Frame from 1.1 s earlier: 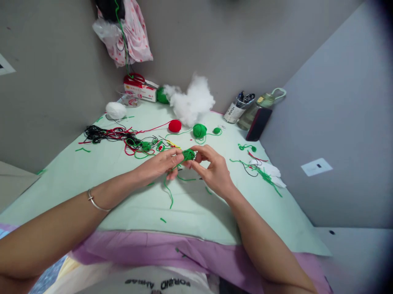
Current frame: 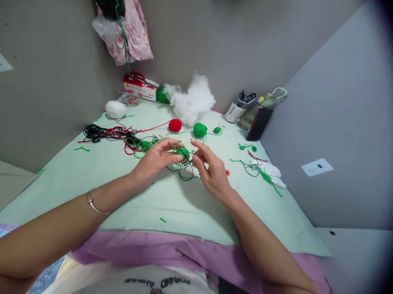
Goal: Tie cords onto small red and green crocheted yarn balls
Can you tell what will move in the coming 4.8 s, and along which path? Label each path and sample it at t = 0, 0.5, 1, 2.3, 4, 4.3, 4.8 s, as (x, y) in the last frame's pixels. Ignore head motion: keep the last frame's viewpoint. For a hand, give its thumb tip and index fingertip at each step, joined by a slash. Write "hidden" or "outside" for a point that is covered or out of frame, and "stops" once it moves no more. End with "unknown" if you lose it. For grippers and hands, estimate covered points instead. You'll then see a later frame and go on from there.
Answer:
black cord threaded on a needle: (186, 171) (190, 174) (189, 174) (187, 172) (239, 128) (198, 170) (189, 172)
left hand: (184, 157)/(183, 148) (185, 159)/(183, 148) (184, 161)/(182, 149) (186, 164)/(179, 153) (183, 159)/(180, 158) (182, 154)/(180, 155) (164, 127)/(161, 137)
right hand: (195, 158)/(190, 144) (199, 157)/(194, 158) (198, 160)/(193, 163) (187, 159)/(191, 164) (339, 69)/(323, 73) (192, 153)/(194, 146) (187, 159)/(188, 148)

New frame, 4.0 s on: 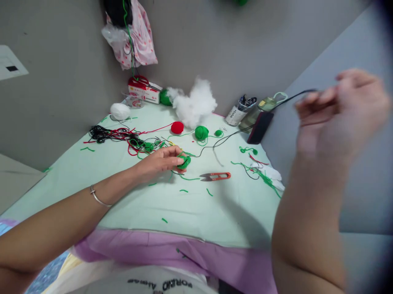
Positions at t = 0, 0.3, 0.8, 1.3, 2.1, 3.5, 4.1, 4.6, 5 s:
small green crocheted ball: (183, 162) (183, 159) (190, 154) (185, 159) (183, 159) (183, 153) (181, 150) (183, 152) (185, 154)
black cord threaded on a needle: (239, 131) (199, 171) (190, 173) (187, 172) (197, 170) (186, 179) (186, 171) stops
left hand: (185, 160)/(182, 159) (184, 155)/(182, 156) (167, 129)/(163, 139) (186, 157)/(187, 157) (187, 166)/(190, 154) (184, 160)/(182, 149) (181, 153)/(180, 144) (184, 157)/(181, 148) (184, 156)/(182, 152)
right hand: (333, 78)/(318, 82) (193, 155)/(196, 148) (189, 161)/(190, 150) (185, 165)/(182, 152) (200, 154)/(197, 158) (194, 171)/(185, 173) (191, 163)/(190, 165) (188, 164)/(188, 168) (187, 164)/(187, 168)

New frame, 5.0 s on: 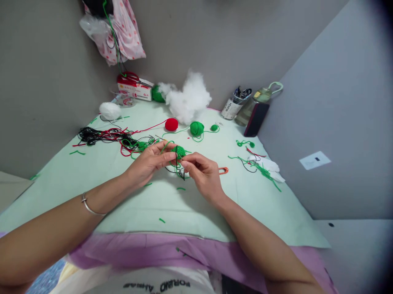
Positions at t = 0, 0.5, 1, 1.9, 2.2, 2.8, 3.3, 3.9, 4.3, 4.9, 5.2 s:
small green crocheted ball: (179, 152) (179, 153) (179, 159) (180, 166) (179, 161) (176, 162) (178, 156) (178, 163) (174, 154) (170, 151) (174, 151)
black cord threaded on a needle: (179, 169) (178, 173) (178, 175) (193, 174) (199, 174) (200, 163) (189, 173) (190, 179) (193, 164) (222, 155) (198, 173)
left hand: (178, 154)/(176, 150) (181, 158)/(175, 153) (183, 165)/(179, 157) (182, 171)/(184, 163) (180, 163)/(182, 160) (178, 167)/(181, 161) (179, 157)/(181, 152) (182, 164)/(180, 164) (177, 159)/(177, 150) (174, 157)/(173, 148) (175, 152)/(177, 146)

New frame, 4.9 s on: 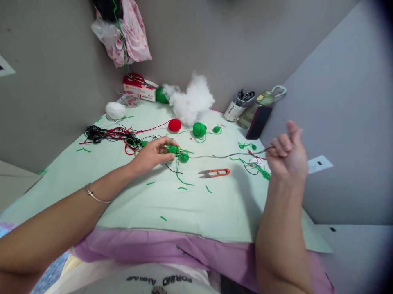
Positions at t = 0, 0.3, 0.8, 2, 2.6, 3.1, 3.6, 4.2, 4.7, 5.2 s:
small green crocheted ball: (173, 150) (177, 150) (177, 151) (179, 152) (180, 156) (180, 159) (179, 154) stops
black cord threaded on a needle: (224, 156) (200, 172) (193, 174) (191, 173) (189, 173) (189, 161) (191, 169) (193, 177) stops
left hand: (177, 157)/(176, 147) (178, 151)/(180, 146) (178, 153)/(179, 148) (180, 154)/(180, 150) (183, 158)/(181, 153) (183, 163)/(182, 157) (181, 158)/(183, 151) stops
right hand: (295, 125)/(287, 126) (209, 146)/(204, 145) (189, 161)/(188, 166) (185, 159)/(186, 163) (184, 160)/(188, 161) (209, 140)/(207, 145) unknown

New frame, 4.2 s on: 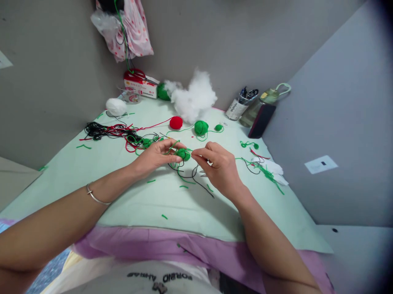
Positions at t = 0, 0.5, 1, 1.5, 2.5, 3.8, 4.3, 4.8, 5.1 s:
small green crocheted ball: (181, 154) (183, 154) (183, 154) (183, 155) (166, 167) (183, 155) (181, 149) (182, 154) (183, 154)
black cord threaded on a needle: (195, 176) (195, 176) (194, 175) (194, 175) (191, 177) (184, 173) (192, 172) stops
left hand: (184, 159)/(185, 150) (184, 157)/(186, 150) (184, 159)/(185, 150) (184, 158)/(184, 151) (170, 132)/(155, 146) (181, 151)/(175, 145) (181, 153)/(181, 145) (184, 159)/(185, 149) (183, 160)/(187, 151)
right hand: (196, 154)/(193, 160) (196, 155)/(192, 160) (190, 156)/(191, 160) (188, 156)/(191, 160) (185, 159)/(186, 160) (181, 162)/(180, 152) (193, 156)/(192, 148) (201, 152)/(198, 155) (200, 152)/(195, 155)

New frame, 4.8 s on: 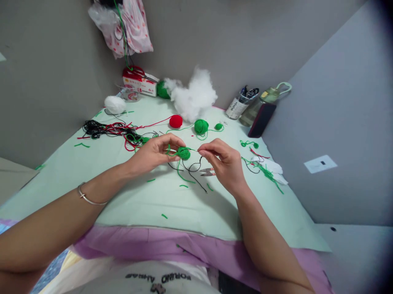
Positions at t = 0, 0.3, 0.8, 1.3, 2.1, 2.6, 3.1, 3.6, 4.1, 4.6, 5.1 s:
small green crocheted ball: (182, 153) (183, 153) (184, 156) (185, 161) (183, 158) (181, 155) (171, 140) (178, 144) (175, 145) (178, 145) (178, 143)
black cord threaded on a needle: (193, 169) (192, 169) (193, 169) (194, 172) (191, 173) (186, 171) (202, 178) (185, 166) (179, 167) (184, 169) (182, 170)
left hand: (184, 158)/(186, 148) (183, 159)/(187, 150) (183, 161)/(190, 153) (185, 163)/(192, 157) (187, 158)/(185, 157) (184, 158)/(177, 153) (173, 140)/(174, 131) (180, 150)/(180, 141) (179, 149)/(177, 140) (180, 148)/(180, 138) (177, 141)/(179, 138)
right hand: (201, 151)/(198, 154) (201, 151)/(195, 155) (201, 153)/(195, 156) (194, 155)/(192, 159) (190, 158)/(183, 157) (205, 159)/(196, 163) (267, 125)/(268, 121) (185, 152)/(187, 148) (179, 156)/(181, 158) (187, 151)/(189, 155) (183, 154)/(182, 158)

